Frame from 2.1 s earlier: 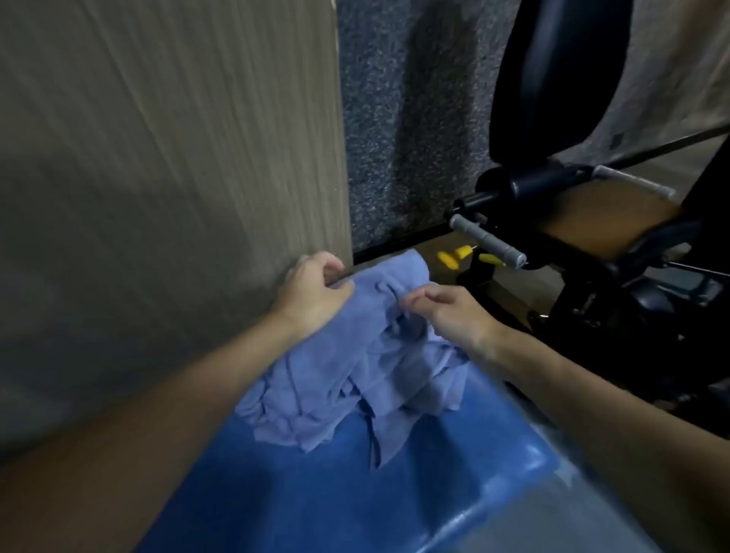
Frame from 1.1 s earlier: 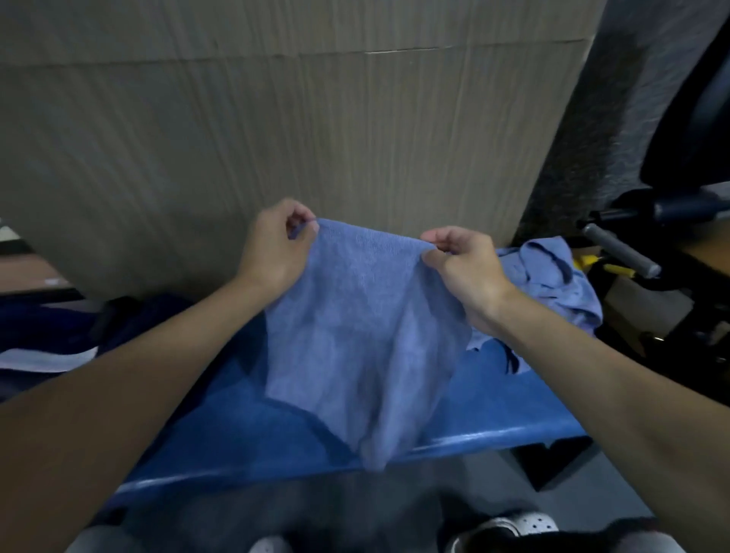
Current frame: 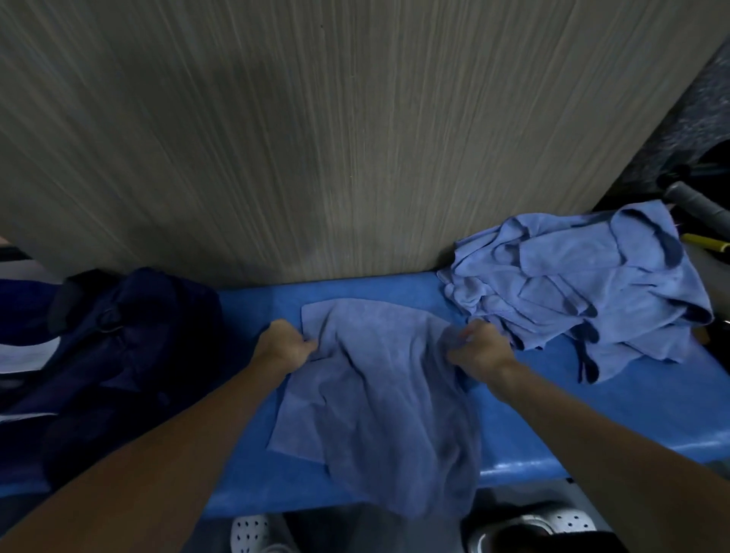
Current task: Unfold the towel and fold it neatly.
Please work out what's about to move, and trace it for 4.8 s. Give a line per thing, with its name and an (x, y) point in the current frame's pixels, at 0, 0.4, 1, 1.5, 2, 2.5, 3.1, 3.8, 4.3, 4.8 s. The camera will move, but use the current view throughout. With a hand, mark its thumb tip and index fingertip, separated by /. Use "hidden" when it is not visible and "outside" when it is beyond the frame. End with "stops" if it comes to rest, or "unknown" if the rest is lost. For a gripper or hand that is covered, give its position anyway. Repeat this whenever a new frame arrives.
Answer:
light blue towel: (382, 399) (385, 394) (387, 400) (360, 332) (369, 340) (376, 324) (376, 339) (360, 202) (369, 392) (370, 411)
left hand: (311, 341)/(297, 354) (321, 341)/(302, 354) (321, 306)/(314, 311) (208, 213)/(217, 218) (189, 241)/(189, 216) (178, 216)/(173, 186) (198, 241)/(205, 215) (80, 16)/(79, 10) (235, 469)/(238, 470) (260, 375)/(251, 392)
right hand: (456, 352)/(462, 354) (477, 319)/(477, 305) (479, 327)/(478, 314) (505, 263)/(496, 239) (541, 259)/(527, 222) (560, 216)/(557, 217) (533, 246)/(530, 237) (594, 68)/(622, 58) (502, 436)/(507, 442) (468, 377)/(464, 390)

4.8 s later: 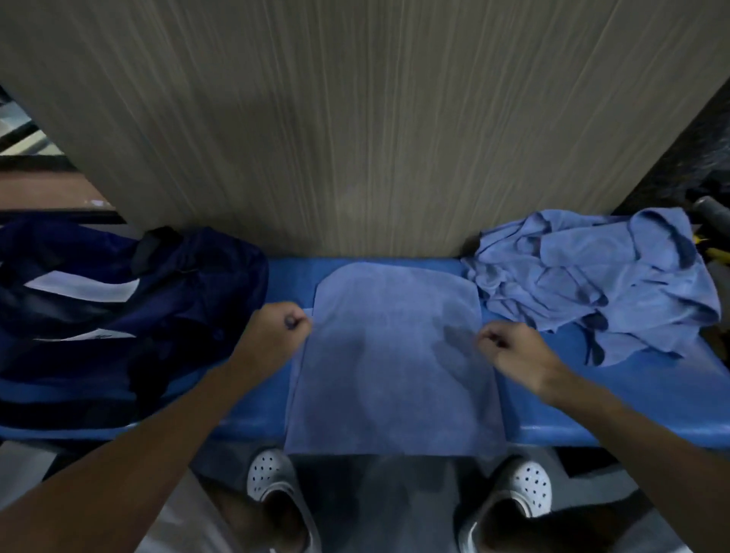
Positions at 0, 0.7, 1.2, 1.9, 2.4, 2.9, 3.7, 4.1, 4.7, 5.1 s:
light blue towel: (394, 363) (395, 357) (397, 357) (395, 382) (390, 380) (389, 380) (390, 374) (402, 301) (435, 292) (445, 286)
left hand: (302, 324)/(295, 336) (354, 274)/(352, 275) (326, 280)/(318, 280) (300, 315)/(292, 327) (317, 307)/(289, 323) (317, 310)/(315, 305) (307, 305)/(309, 310) (296, 251)/(304, 250) (291, 167)/(303, 165) (289, 189)/(303, 186)
right hand: (482, 343)/(477, 353) (450, 279)/(449, 280) (467, 287)/(478, 286) (474, 333)/(482, 304) (456, 308)/(464, 318) (452, 310)/(458, 314) (452, 283)/(454, 295) (501, 225)/(495, 239) (624, 166)/(621, 181) (652, 167)/(649, 183)

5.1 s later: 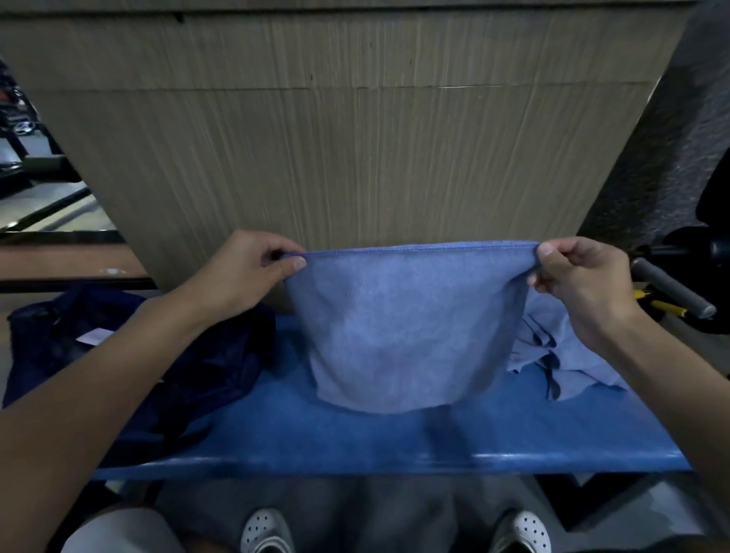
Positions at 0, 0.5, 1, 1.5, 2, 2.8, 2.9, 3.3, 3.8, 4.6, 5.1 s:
light blue towel: (411, 325) (400, 320) (400, 321) (398, 310) (382, 305) (375, 395) (378, 407) (379, 398) (378, 388) stops
left hand: (302, 260)/(312, 259) (296, 268)/(304, 265) (296, 261)/(304, 254) (285, 252)/(291, 258) (281, 241)/(285, 241) (285, 436)/(279, 434) (272, 444)/(274, 442) (289, 377)/(293, 376) (299, 354)/(297, 348) (357, 383)/(359, 366) (343, 390)/(339, 358)
right hand: (540, 243)/(537, 254) (528, 252)/(516, 260) (540, 239)/(531, 255) (536, 236)/(526, 252) (491, 239)/(485, 249) (480, 429)/(486, 444) (482, 440)/(488, 454) (467, 373)/(463, 383) (447, 352)/(447, 362) (386, 376)/(388, 359) (411, 386)/(418, 367)

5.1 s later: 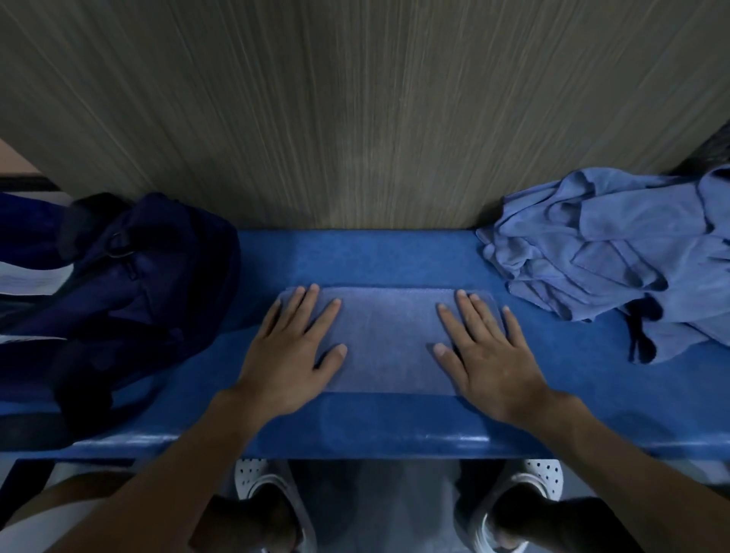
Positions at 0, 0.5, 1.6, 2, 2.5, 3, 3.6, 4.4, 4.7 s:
light blue towel: (388, 340) (380, 325) (399, 342) (397, 345) (404, 334) (405, 320) (405, 316) (407, 309) (411, 327)
left hand: (341, 345)/(334, 297) (326, 325)/(327, 295) (339, 471)/(368, 379) (334, 439)/(358, 380) (354, 408)/(360, 389) (357, 347)/(338, 377) (381, 385)/(394, 347) (365, 359)/(371, 327) (368, 334)/(362, 313)
right hand: (440, 343)/(447, 309) (415, 345)/(420, 320) (424, 393)/(401, 352) (435, 451)/(403, 412) (447, 420)/(435, 397) (447, 360)/(460, 381) (443, 347)/(459, 368) (459, 364)/(450, 336) (466, 344)/(472, 318)

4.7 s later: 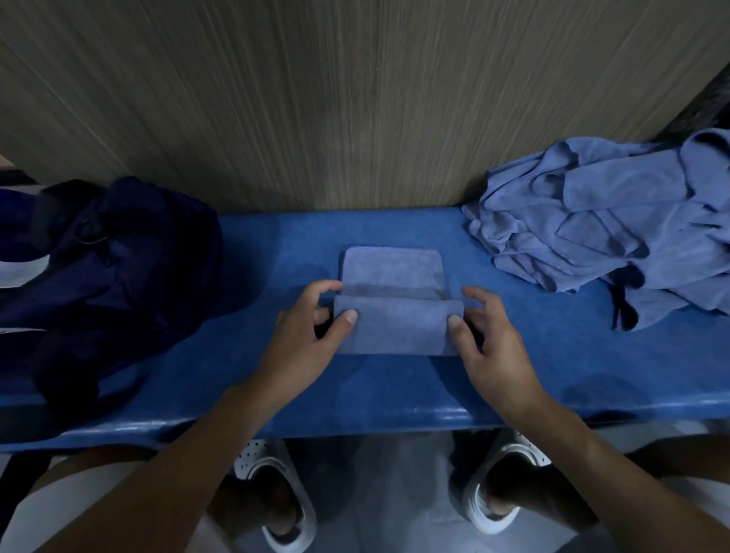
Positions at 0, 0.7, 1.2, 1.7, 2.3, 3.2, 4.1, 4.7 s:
light blue towel: (396, 303) (396, 301) (398, 294) (400, 291) (385, 290) (337, 268) (286, 218) (286, 208)
left hand: (353, 312)/(346, 291) (367, 351)/(372, 299) (362, 324)/(356, 280) (369, 279)/(371, 258) (360, 282)/(351, 293) (314, 248)/(302, 225) (262, 246)/(277, 220) (281, 249)/(288, 214)
right hand: (451, 318)/(457, 293) (437, 309)/(455, 281) (445, 321)/(450, 276) (443, 260)/(448, 266) (402, 263)/(442, 254) (355, 295)/(386, 253) (306, 227)/(325, 205) (309, 219)/(329, 191)

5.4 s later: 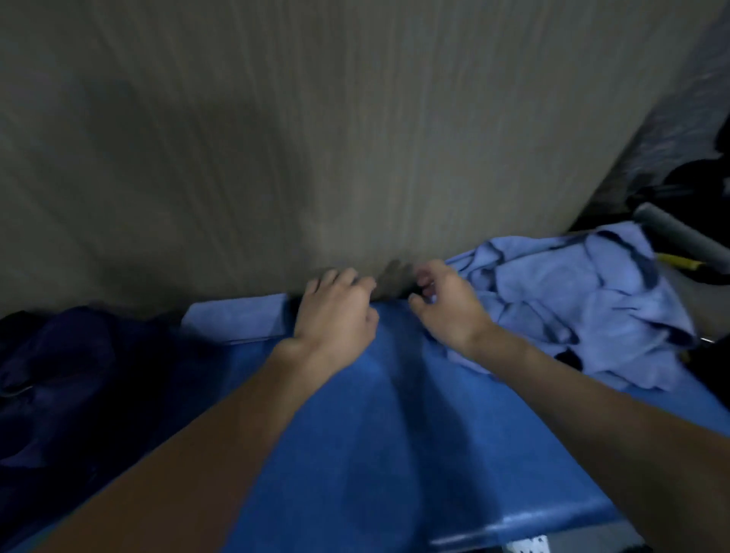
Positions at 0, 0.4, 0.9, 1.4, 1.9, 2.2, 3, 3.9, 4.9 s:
light blue towel: hidden hidden (631, 262) (669, 263) (588, 319) (487, 399) (382, 447) (321, 365) (291, 372)
left hand: (364, 303)/(368, 287) (558, 277)/(544, 259) (608, 261)/(623, 259) (642, 244)/(657, 250) (517, 288)/(540, 281) (390, 354)/(407, 347) (233, 363)/(242, 354) (85, 288)/(65, 287) (34, 252)/(25, 205)
right hand: (415, 297)/(414, 279) (608, 298)/(592, 278) (650, 300)/(640, 271) (680, 324)/(643, 285) (638, 359)/(671, 293) (529, 428)/(525, 424) (502, 410)/(529, 443) (476, 262)/(480, 290) (515, 231)/(496, 228)

